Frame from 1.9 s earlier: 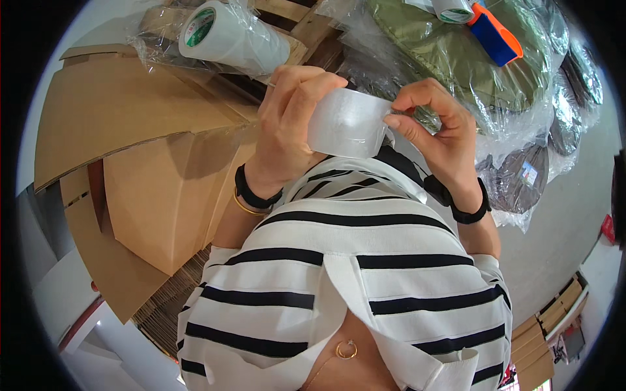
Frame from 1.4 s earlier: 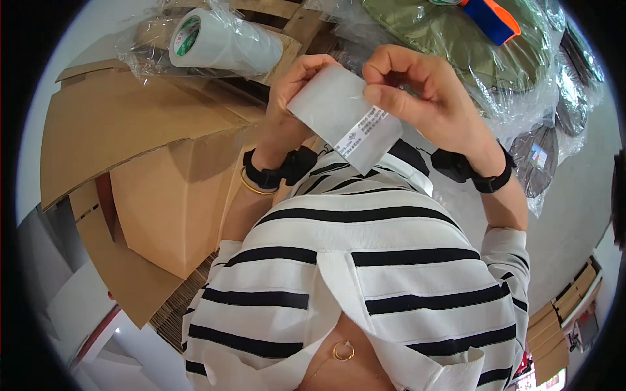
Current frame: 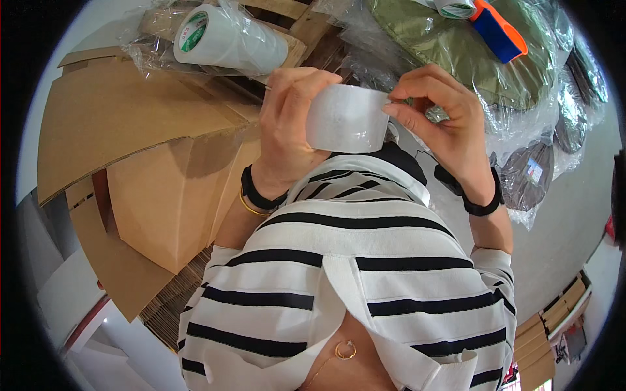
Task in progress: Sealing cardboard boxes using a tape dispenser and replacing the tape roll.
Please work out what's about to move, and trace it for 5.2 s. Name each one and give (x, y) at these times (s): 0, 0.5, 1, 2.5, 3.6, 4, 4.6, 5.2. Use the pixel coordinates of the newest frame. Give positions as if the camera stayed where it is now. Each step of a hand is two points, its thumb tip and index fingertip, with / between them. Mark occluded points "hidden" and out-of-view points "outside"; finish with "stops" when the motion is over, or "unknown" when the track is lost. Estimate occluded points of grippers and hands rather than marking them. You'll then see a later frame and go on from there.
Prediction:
full roll of clear packing tape: (347, 118) (346, 159) (343, 148) (348, 133) (344, 129) (350, 130) (356, 170) (357, 160)
left hand: (347, 122)/(336, 78) (351, 157)/(343, 113) (344, 148)/(335, 107) (330, 104)/(338, 84) (334, 111)/(329, 81) (348, 131)/(339, 93) (352, 162)/(349, 130) (359, 174)/(354, 113)
right hand: (393, 110)/(401, 100) (387, 157)/(397, 153) (394, 140)/(392, 131) (399, 110)/(380, 93) (387, 104)/(383, 103) (397, 121)/(396, 108) (384, 173)/(392, 164) (395, 161)/(396, 145)

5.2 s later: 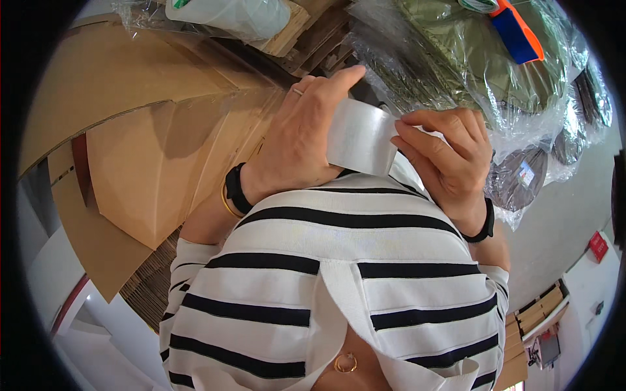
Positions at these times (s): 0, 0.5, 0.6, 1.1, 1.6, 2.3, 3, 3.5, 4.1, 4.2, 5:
full roll of clear packing tape: (361, 137) (356, 146) (354, 144) (354, 123) (368, 95) (396, 82) (373, 49) (427, 9) (418, 34) (413, 42) (439, 72)
blue and orange tape dispenser: (515, 34) (515, 34) (515, 34) (515, 34) (515, 34) (521, 28) (525, 68) (447, 62) (410, 101) (401, 100) (445, 124)
left hand: (360, 153)/(364, 84) (342, 168)/(372, 105) (341, 166)/(370, 105) (342, 148)/(371, 95) (353, 81)/(362, 47) (383, 92)/(394, 85) (344, 30)/(362, 22) (415, 6)/outside (405, 89)/outside (403, 79)/outside (422, 108)/(421, 15)
right hand: (402, 144)/(408, 126) (391, 159)/(403, 151) (393, 159)/(406, 151) (389, 148)/(387, 124) (420, 102)/(418, 98) (501, 23)/(512, 22) (540, 70)/(521, 62) (474, 72)/(458, 59) (456, 70)/(422, 51) (450, 63)/(411, 46) (436, 145)/(430, 96)

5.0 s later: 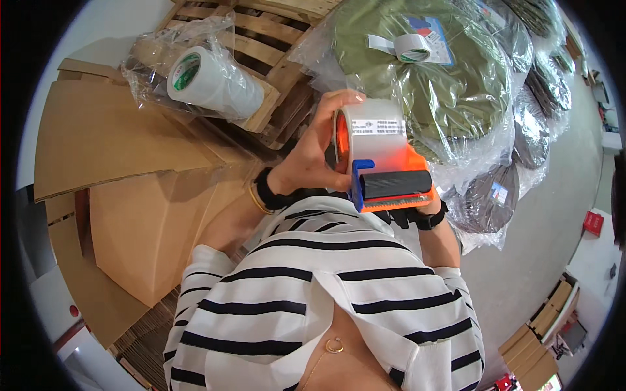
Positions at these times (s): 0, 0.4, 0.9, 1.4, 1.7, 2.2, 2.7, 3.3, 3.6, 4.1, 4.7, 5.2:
full roll of clear packing tape: (372, 134) (370, 127) (363, 116) (371, 100) (387, 83) (346, 104) (440, 150) (457, 164) (487, 127) (491, 138) (476, 135) (471, 138)
blue and orange tape dispenser: (388, 173) (373, 162) (362, 151) (394, 132) (388, 116) (374, 111) (465, 155) (483, 173) (502, 150) (508, 156) (496, 151) (495, 155)
used-up tape roll core: (412, 48) (412, 48) (412, 48) (412, 48) (412, 48) (412, 48) (412, 48) (412, 48) (404, 45) (426, 69) (409, 74) (406, 50)
strip of clear tape with white label: hidden hidden hidden (374, 160) (375, 193) (387, 133) (411, 40) (394, 35) (389, 34) (413, 62) (395, 75) (401, 35)
left hand: (359, 166)/(352, 92) (368, 115)/(361, 112) (357, 105)/(351, 103) (354, 174)/(357, 168) (354, 216)/(356, 215) (372, 172)/(387, 171) (409, 39)/(407, 32) (408, 44)/(400, 27) (394, 38)/(393, 24) (406, 67)/(423, 41) (394, 64)/(397, 55) (391, 70)/(388, 58)
right hand: (380, 192)/(372, 154) (365, 194)/(360, 156) (362, 180)/(356, 144) (375, 153)/(370, 121) (377, 136)/(376, 109) (371, 133)/(362, 119) (466, 160)/(460, 146) (484, 176)/(474, 162) (517, 153)/(509, 135) (521, 168)/(516, 143) (508, 161)/(499, 138) (501, 163)/(488, 139)

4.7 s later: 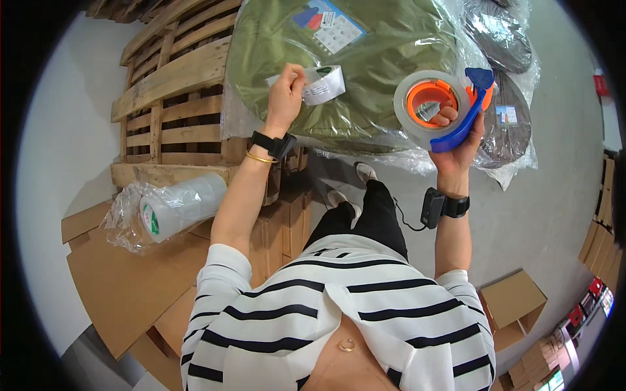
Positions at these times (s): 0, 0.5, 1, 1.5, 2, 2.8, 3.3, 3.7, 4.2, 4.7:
full roll of clear packing tape: (430, 106) (427, 111) (436, 113) (417, 114) (396, 97) (300, 126) (270, 257) (312, 379) outside outside
blue and orange tape dispenser: (460, 117) (458, 120) (467, 120) (450, 115) (426, 96) (324, 103) (266, 238) (300, 379) outside outside
used-up tape roll core: (322, 85) (301, 64) hidden hidden hidden (299, 72) (299, 72) hidden hidden hidden
strip of clear tape with white label: (315, 91) (291, 47) hidden hidden hidden hidden hidden hidden hidden hidden
left hand: (306, 81)/(303, 69) (307, 89)/(295, 81) (121, 70)/(252, 2) (52, 274)/(59, 168) unknown
right hand: (482, 114)/(459, 90) (477, 120)/(449, 97) (486, 118)/(458, 95) (471, 111)/(439, 91) (443, 93)/(409, 78) (335, 84)/(302, 98) (263, 239)/(255, 238) (300, 383)/(294, 379) outside outside

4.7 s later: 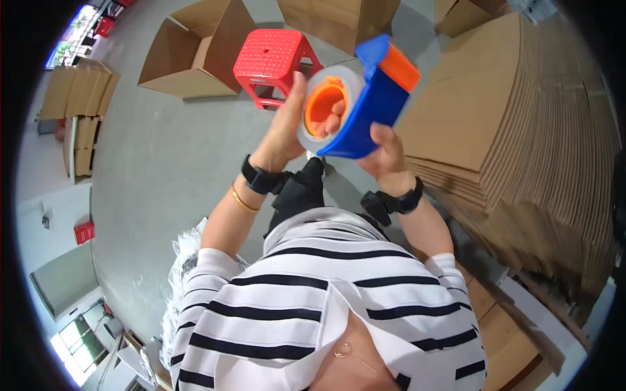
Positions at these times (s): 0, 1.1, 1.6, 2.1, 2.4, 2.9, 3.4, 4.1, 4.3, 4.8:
full roll of clear packing tape: (329, 109) outside outside outside hidden hidden hidden hidden (452, 31) (458, 22)
blue and orange tape dispenser: (372, 103) outside outside outside outside outside outside (447, 9) (457, 21) (463, 11)
left hand: (286, 73)/(337, 88) (384, 0)/outside outside outside outside outside outside (167, 34)/(162, 42) (208, 106)/(206, 124) (224, 248)/(217, 258)
right hand: (377, 118)/(339, 97) outside outside outside outside outside outside (441, 8)/(443, 10) (451, 20)/(453, 23) (456, 7)/(456, 14)

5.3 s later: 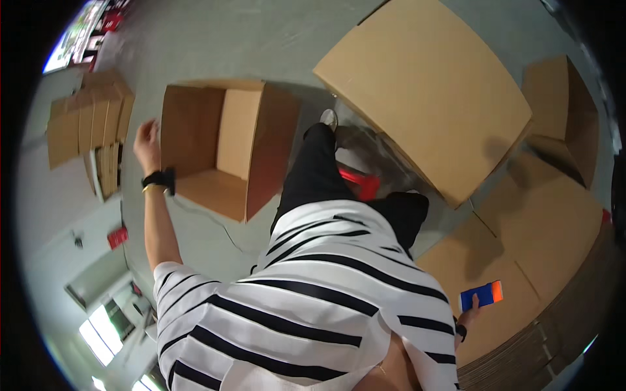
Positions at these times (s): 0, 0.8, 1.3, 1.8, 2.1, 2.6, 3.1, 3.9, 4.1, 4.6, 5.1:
full roll of clear packing tape: (463, 302) (465, 144) (464, 152) stops
blue and orange tape dispenser: (481, 295) (446, 143) (449, 148) stops
left hand: (153, 132)/(153, 129) (365, 154)/(371, 139) (347, 225)/(352, 217) (349, 243)/(356, 238) (356, 231)/(360, 227) (385, 207)/(388, 206) (397, 220)/(408, 215) (404, 192)/(403, 186) (408, 181)/(403, 177) (407, 185)/(401, 184) (401, 195)/(398, 192)
right hand: (479, 294)/(480, 290) (441, 172)/(453, 161) (319, 232)/(319, 221) (331, 198)/(332, 198) (336, 192)/(336, 192) (360, 200)/(360, 186) (403, 142)/(410, 134) (346, 179)/(350, 174) (347, 197)/(352, 185) (336, 184)/(341, 179) (350, 196)/(352, 186)

